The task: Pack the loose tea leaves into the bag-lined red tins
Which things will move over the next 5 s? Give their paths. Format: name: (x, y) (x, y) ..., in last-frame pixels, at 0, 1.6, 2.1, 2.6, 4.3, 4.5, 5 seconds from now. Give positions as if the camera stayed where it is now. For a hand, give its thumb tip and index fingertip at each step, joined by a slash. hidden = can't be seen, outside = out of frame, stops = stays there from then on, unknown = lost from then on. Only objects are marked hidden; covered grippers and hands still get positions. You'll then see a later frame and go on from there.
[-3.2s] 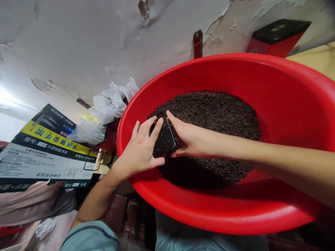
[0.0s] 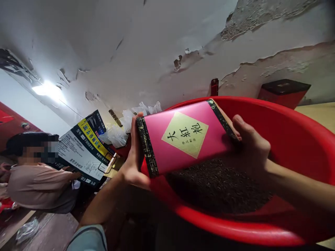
red tea tin with black lid: (187, 136) (197, 129) (198, 112) (306, 42) (304, 93) stops
left hand: (168, 171)/(132, 118) (167, 143)/(150, 96) (198, 127)/(191, 78) (273, 145)/(319, 92) (195, 174)/(209, 162) (201, 170)/(214, 156) (144, 147)/(142, 142)

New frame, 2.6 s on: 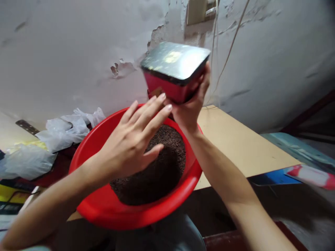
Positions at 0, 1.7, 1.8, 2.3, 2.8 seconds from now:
red tea tin with black lid: (174, 78) (193, 103) stops
open red tin lined with a plastic bag: hidden hidden hidden (43, 167) (44, 185)
left hand: (161, 144)/(171, 110) (137, 177)/(148, 161) (139, 172)/(149, 156) (74, 169)/(74, 162) (52, 184)/(33, 175)
right hand: (168, 96)/(208, 58) (193, 107)/(197, 104) (187, 90)/(187, 87) (68, 156)/(69, 155) (50, 175)/(55, 175)

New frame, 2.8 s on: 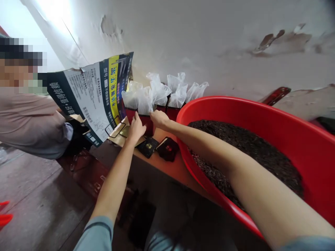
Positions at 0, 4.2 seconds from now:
open red tin lined with a plastic bag: (146, 122) outside
right hand: (152, 117)/(152, 119) outside

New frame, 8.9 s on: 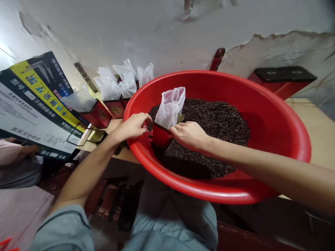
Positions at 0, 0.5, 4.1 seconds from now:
open red tin lined with a plastic bag: (164, 135) (153, 129) (162, 131)
left hand: (146, 130)/(151, 124) (152, 113)/(148, 102) (146, 135)/(147, 132)
right hand: (172, 133)/(174, 134) (161, 117)/(163, 118) (172, 140)/(166, 132)

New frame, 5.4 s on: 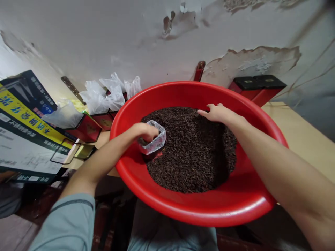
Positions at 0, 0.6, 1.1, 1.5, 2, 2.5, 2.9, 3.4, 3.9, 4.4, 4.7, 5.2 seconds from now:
left hand: (152, 142)/(155, 139) (147, 130)/(148, 128) (149, 111)/(146, 113) (148, 123)/(147, 124) (148, 123)/(147, 123) (149, 126)/(147, 125) (148, 127)/(147, 126) (148, 127)/(147, 126) (147, 126)/(147, 126) (147, 126)/(147, 126) (148, 125)/(147, 125) (148, 128)/(148, 126)
right hand: (194, 109)/(207, 106) (196, 112)/(204, 110) (192, 109)/(196, 109) (145, 111)/(150, 116) (145, 119)/(149, 120) (187, 123)/(193, 115) (189, 119)/(192, 117) (173, 118)/(174, 117) (149, 135)/(149, 129) (142, 131)/(144, 128) (178, 123)/(184, 112) (184, 122)/(188, 119)

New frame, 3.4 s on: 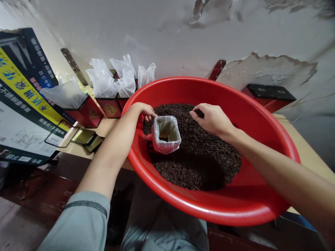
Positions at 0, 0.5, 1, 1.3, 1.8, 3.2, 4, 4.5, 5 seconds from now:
right hand: (189, 113)/(189, 113) (162, 128)/(161, 121) (157, 123)/(158, 120) (190, 120)/(196, 109) (195, 120)/(198, 118) (170, 116)/(169, 118) (188, 124)/(191, 120) (194, 102)/(191, 105) (172, 101)/(172, 105)

